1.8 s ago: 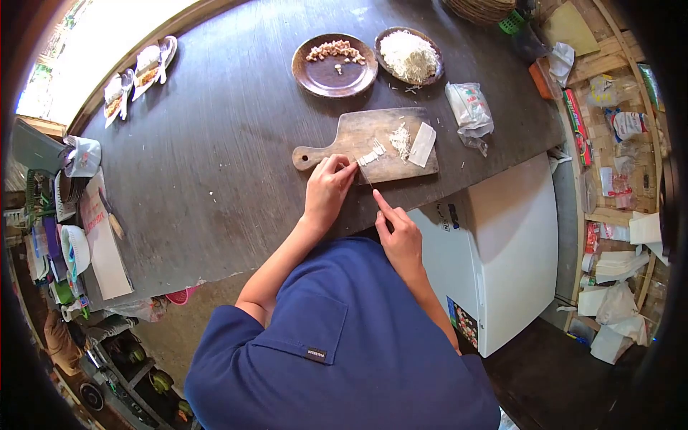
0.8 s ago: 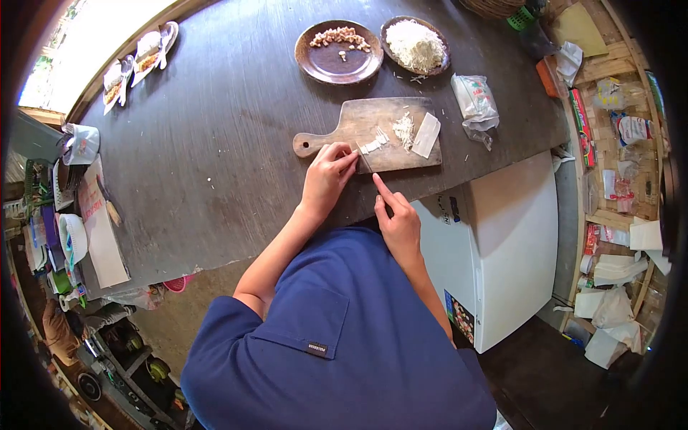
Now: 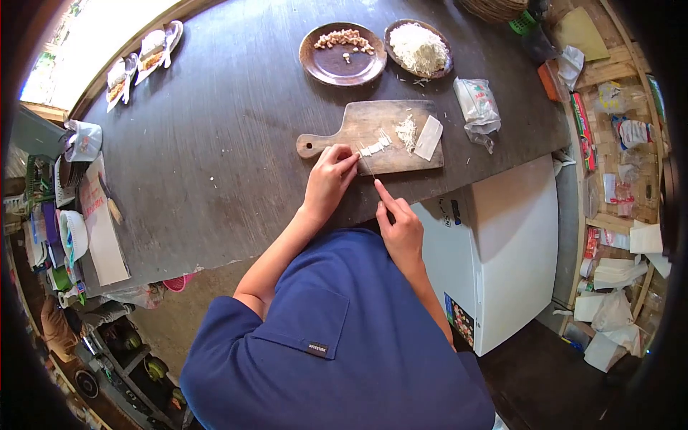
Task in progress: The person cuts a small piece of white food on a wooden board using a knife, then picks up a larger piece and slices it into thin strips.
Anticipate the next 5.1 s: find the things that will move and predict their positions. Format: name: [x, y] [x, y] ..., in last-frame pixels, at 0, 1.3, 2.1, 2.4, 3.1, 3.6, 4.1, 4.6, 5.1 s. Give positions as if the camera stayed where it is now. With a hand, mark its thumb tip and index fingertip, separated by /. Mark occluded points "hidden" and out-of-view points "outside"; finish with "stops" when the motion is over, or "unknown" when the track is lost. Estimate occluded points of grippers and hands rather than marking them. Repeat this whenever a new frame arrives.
small dark-handled knife: [374, 177] [371, 174] [371, 179] [370, 177] [369, 179] [371, 180] [368, 176] [389, 173] [407, 173]
narrow strip of white food: [365, 152] [365, 152] [364, 153] [364, 153] [363, 153] [363, 153] [363, 153] [393, 138] [391, 139]
left hand: [356, 167]/[358, 156] [353, 169]/[357, 156] [351, 166]/[354, 155] [352, 165]/[354, 155] [350, 163]/[352, 153] [351, 164]/[352, 154] [351, 164]/[352, 153] [362, 167]/[365, 156] [377, 168]/[382, 156]
right hand: [380, 205]/[377, 180] [379, 204]/[375, 179] [379, 206]/[374, 181] [377, 205]/[374, 180] [377, 207]/[373, 182] [378, 207]/[375, 181] [376, 203]/[373, 178] [397, 195]/[398, 174] [408, 197]/[411, 177]

